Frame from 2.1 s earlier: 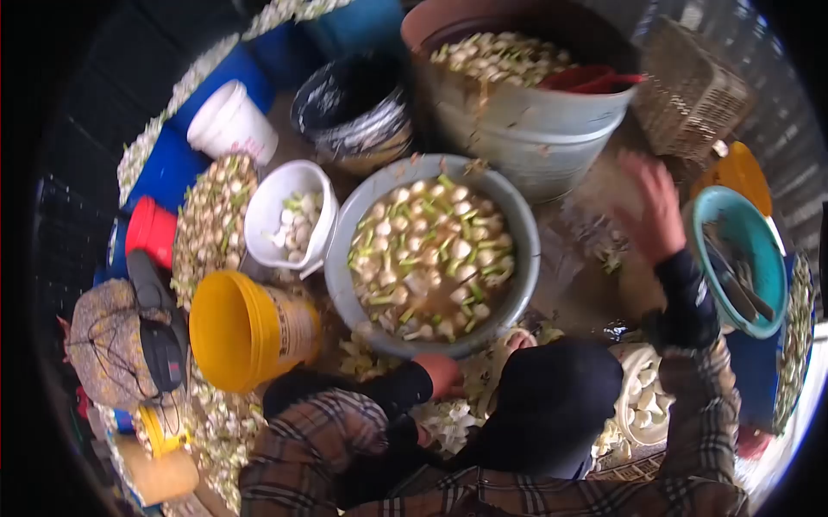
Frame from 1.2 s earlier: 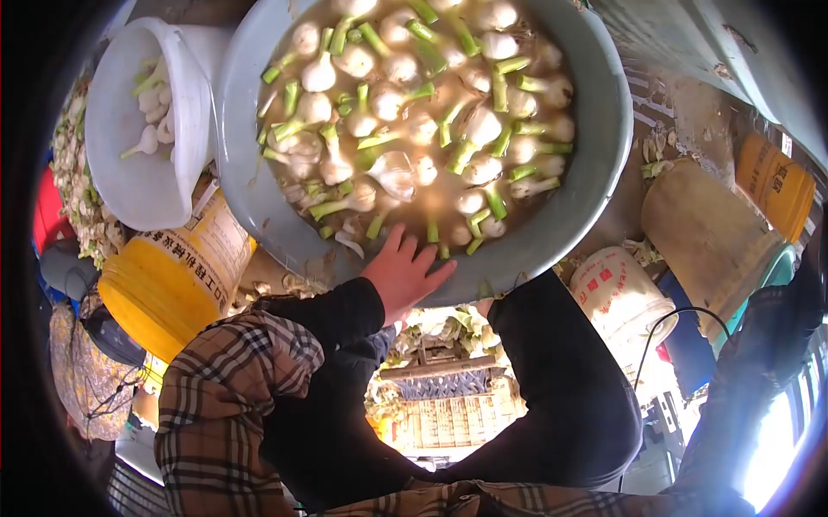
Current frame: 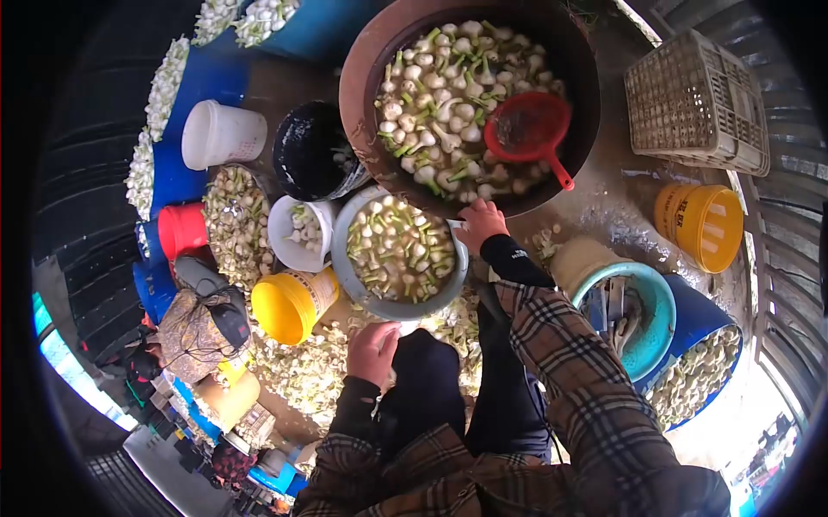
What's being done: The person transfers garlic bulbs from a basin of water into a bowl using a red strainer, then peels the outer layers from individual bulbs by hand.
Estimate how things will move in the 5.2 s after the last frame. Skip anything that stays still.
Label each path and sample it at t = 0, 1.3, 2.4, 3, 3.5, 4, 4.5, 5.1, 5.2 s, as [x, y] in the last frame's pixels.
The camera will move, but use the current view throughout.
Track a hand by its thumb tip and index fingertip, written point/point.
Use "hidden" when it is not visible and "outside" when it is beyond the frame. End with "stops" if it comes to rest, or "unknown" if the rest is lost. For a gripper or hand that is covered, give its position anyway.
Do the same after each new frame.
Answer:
red plastic strainer: [528, 127] [533, 86] [459, 109] [420, 148] [337, 227] [509, 101] [469, 127] [445, 132] [446, 124]
scoop of garlic bulbs: hidden hidden [440, 117] [437, 151] [383, 271] hidden hidden hidden hidden
left hand: [397, 335]/[396, 326] [378, 177]/[363, 177] [404, 134]/[376, 126] [397, 173]/[360, 167] [382, 303]/[367, 303] [427, 213]/[406, 215] [431, 210]/[411, 209] [426, 149]/[398, 166] [426, 150]/[397, 164]
right hand: [456, 229]/[461, 213] [550, 108]/[561, 96] [488, 113]/[489, 112] [471, 158]/[465, 127] [391, 219]/[358, 183] [530, 100]/[523, 74] [480, 142]/[478, 134] [470, 134]/[467, 127] [473, 128]/[470, 124]

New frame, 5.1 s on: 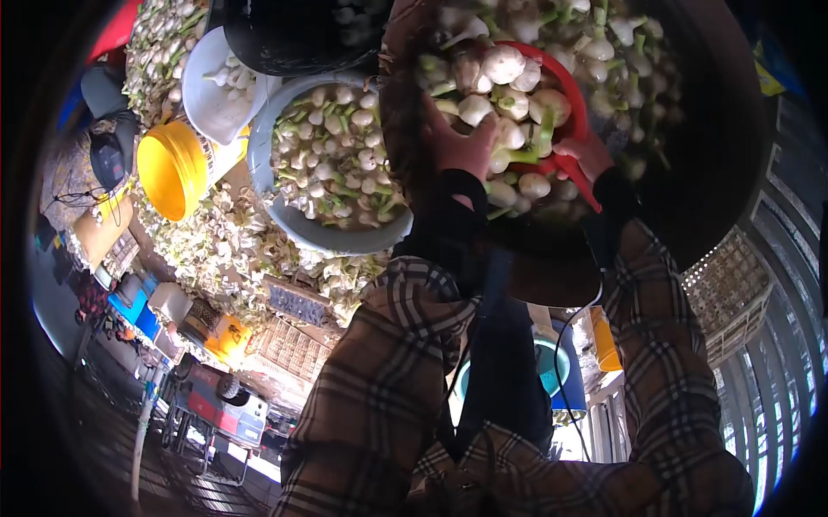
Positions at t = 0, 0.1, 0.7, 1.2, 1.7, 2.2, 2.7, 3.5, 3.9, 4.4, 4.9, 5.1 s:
red plastic strainer: [533, 110] [553, 118] [375, 261] [606, 159] [659, 110] [558, 68] [567, 111] [408, 223] [641, 164] [536, 86] [536, 132] [556, 153]
scoop of garlic bulbs: [502, 103] [518, 108] [334, 286] hidden hidden hidden hidden hidden hidden hidden hidden hidden
scoop of garlic bulbs: hidden hidden hidden hidden hidden [504, 62] [539, 89] [312, 208] hidden hidden hidden hidden
scoop of garlic bulbs: hidden hidden hidden hidden hidden hidden hidden hidden hidden [491, 90] [506, 127] [531, 138]
left hand: [495, 120]/[429, 96] [496, 124]/[431, 96] [321, 289]/[295, 240] [362, 261]/[337, 227] [395, 138]/[379, 98] [394, 136]/[375, 96] [502, 176]/[450, 85] [311, 273]/[294, 249] [412, 212]/[379, 175] [421, 201]/[393, 166] [497, 186]/[432, 114] [488, 149]/[423, 81]
right hand: [558, 145]/[556, 121] [577, 159]/[572, 137] [447, 339]/[486, 271] [591, 267]/[669, 232] [654, 128]/[669, 122] [547, 83]/[539, 82] [587, 172]/[578, 146] [456, 311]/[529, 287] [652, 195]/[679, 176] [534, 118]/[535, 107] [576, 175]/[571, 155] [590, 226]/[586, 197]

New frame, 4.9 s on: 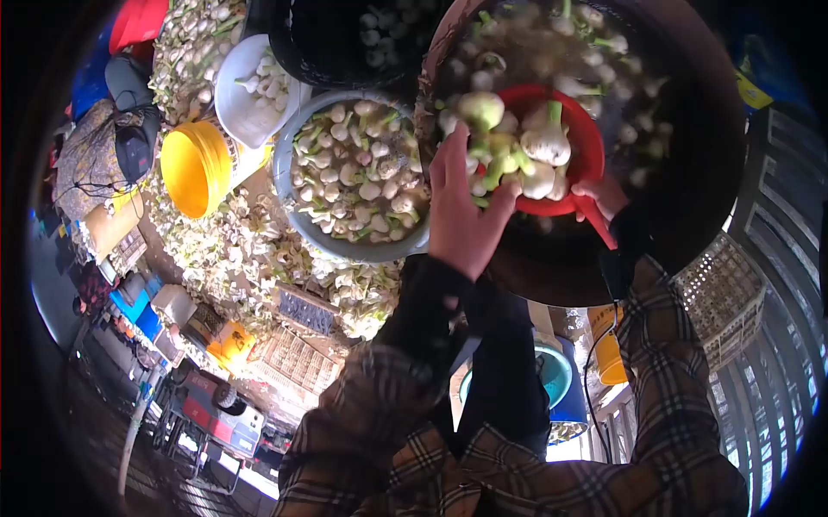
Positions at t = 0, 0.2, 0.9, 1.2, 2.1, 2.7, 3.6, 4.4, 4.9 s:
red plastic strainer: [541, 150] [557, 166] [408, 195] [665, 193] [533, 84] [518, 183] [640, 180] [522, 129] [554, 175]
scoop of garlic bulbs: [515, 145] [536, 154] [330, 216] hidden hidden hidden hidden hidden hidden
scoop of garlic bulbs: hidden hidden hidden hidden [512, 78] [487, 192] hidden hidden hidden
scoop of garlic bulbs: hidden hidden hidden hidden hidden hidden hidden [492, 118] [543, 165]
left hand: [509, 187]/[460, 128] [503, 157]/[456, 101] [315, 274]/[299, 250] [427, 174]/[395, 142] [428, 155]/[409, 129] [434, 242]/[384, 186] [447, 190]/[420, 164] [443, 190]/[421, 161] [500, 221]/[441, 155]
right hand: [575, 187]/[571, 170] [587, 226]/[584, 204] [459, 273]/[491, 235] [654, 216]/[682, 211] [550, 124]/[545, 120] [549, 277]/[560, 230] [662, 198]/[681, 175] [541, 156]/[543, 142] [590, 232]/[584, 202]

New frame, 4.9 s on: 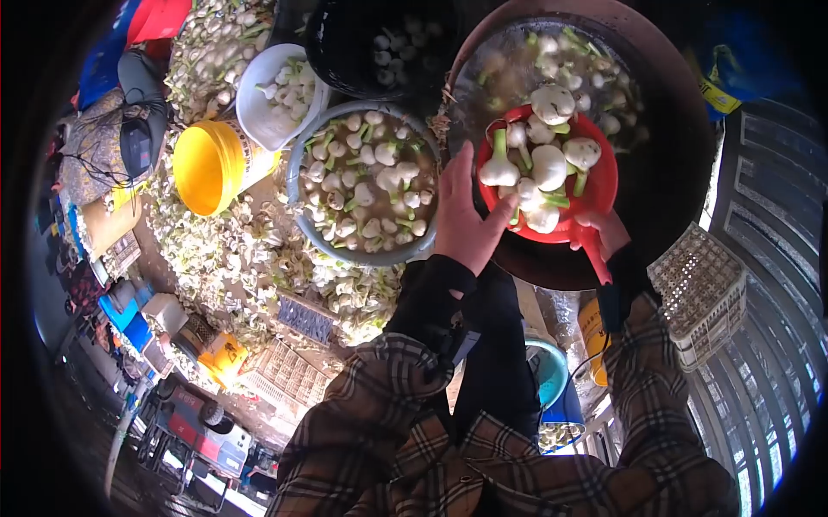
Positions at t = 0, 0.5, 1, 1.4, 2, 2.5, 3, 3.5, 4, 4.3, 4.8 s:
red plastic strainer: [549, 173] [393, 228] [621, 188] [632, 167] [535, 95] [529, 127] [403, 226] [459, 197] [641, 188] [621, 130] [534, 85]
scoop of garlic bulbs: [541, 160] [359, 240] hidden hidden hidden hidden hidden hidden hidden hidden hidden
scoop of garlic bulbs: hidden hidden hidden hidden [508, 88] [523, 126] [373, 236] hidden hidden hidden hidden
left hand: [512, 199]/[466, 147] [338, 239]/[336, 221] [409, 224]/[401, 208] [445, 145]/[432, 131] [443, 150]/[428, 136] [488, 148]/[447, 103] [330, 244]/[329, 219] [356, 254]/[361, 240] [455, 142]/[431, 115] [445, 141]/[429, 123] [445, 142]/[431, 132]
right hand: [581, 218]/[574, 196] [442, 292]/[458, 231] [619, 240]/[654, 224] [629, 178]/[647, 182] [536, 119]/[531, 117] [558, 175]/[544, 168] [436, 292]/[464, 235] [486, 269]/[523, 230] [641, 201]/[657, 205] [609, 141]/[618, 135] [534, 109]/[534, 102]

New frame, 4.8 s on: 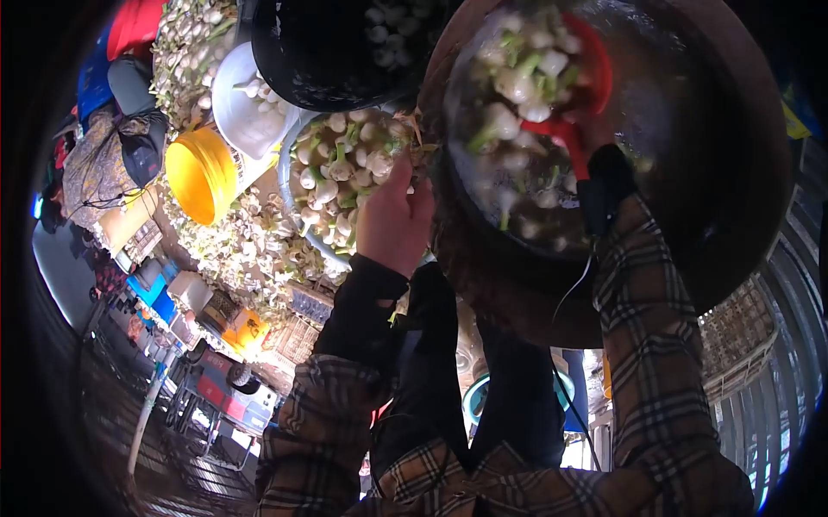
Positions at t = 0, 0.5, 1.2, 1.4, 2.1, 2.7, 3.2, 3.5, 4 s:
red plastic strainer: [567, 75] [530, 195] [308, 331] [304, 321] [702, 150] [523, 120] [547, 218] [550, 257] [355, 316]
scoop of garlic bulbs: [528, 71] [510, 188] hidden hidden hidden hidden hidden hidden hidden
scoop of garlic bulbs: hidden hidden hidden hidden hidden [502, 121] [519, 214] [518, 249] [330, 314]
left hand: [425, 186]/[408, 167] [420, 189]/[403, 175] [312, 310]/[309, 284] [322, 308]/[318, 284] [428, 232]/[408, 198] [433, 228]/[411, 193] [427, 283]/[392, 238] [452, 347]/[426, 291] [330, 313]/[323, 275]
right hand: [565, 109]/[567, 97] [569, 242]/[561, 219] [376, 372]/[339, 354] [374, 362]/[342, 357] [696, 170]/[728, 162] [546, 150]/[554, 112] [579, 263]/[582, 228] [583, 319]/[592, 275] [406, 372]/[403, 341]

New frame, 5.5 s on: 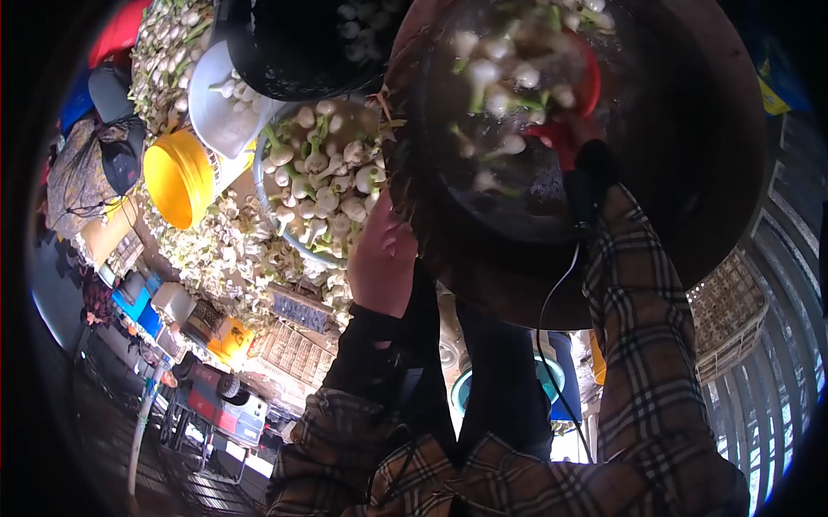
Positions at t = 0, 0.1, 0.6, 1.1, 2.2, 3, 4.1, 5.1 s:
red plastic strainer: [554, 80] [521, 76] [502, 136] [343, 300] [662, 229] [622, 52] [482, 267] [268, 197]
scoop of garlic bulbs: [511, 71] [495, 66] [477, 125] [312, 300] hidden hidden hidden hidden
scoop of garlic bulbs: hidden hidden hidden hidden hidden hidden [485, 227] [317, 216]
left hand: [404, 234]/[385, 193] [404, 233]/[385, 192] [407, 232]/[344, 179] [274, 297]/[269, 266] [345, 251]/[341, 222] [386, 164]/[371, 144] [375, 312]/[350, 256] [325, 270]/[319, 252]
right hand: [554, 116]/[552, 110] [529, 114]/[528, 109] [551, 194]/[540, 180] [390, 362]/[399, 302] [630, 309]/[679, 278] [632, 85]/[653, 63] [532, 351]/[552, 275] [325, 241]/[294, 203]

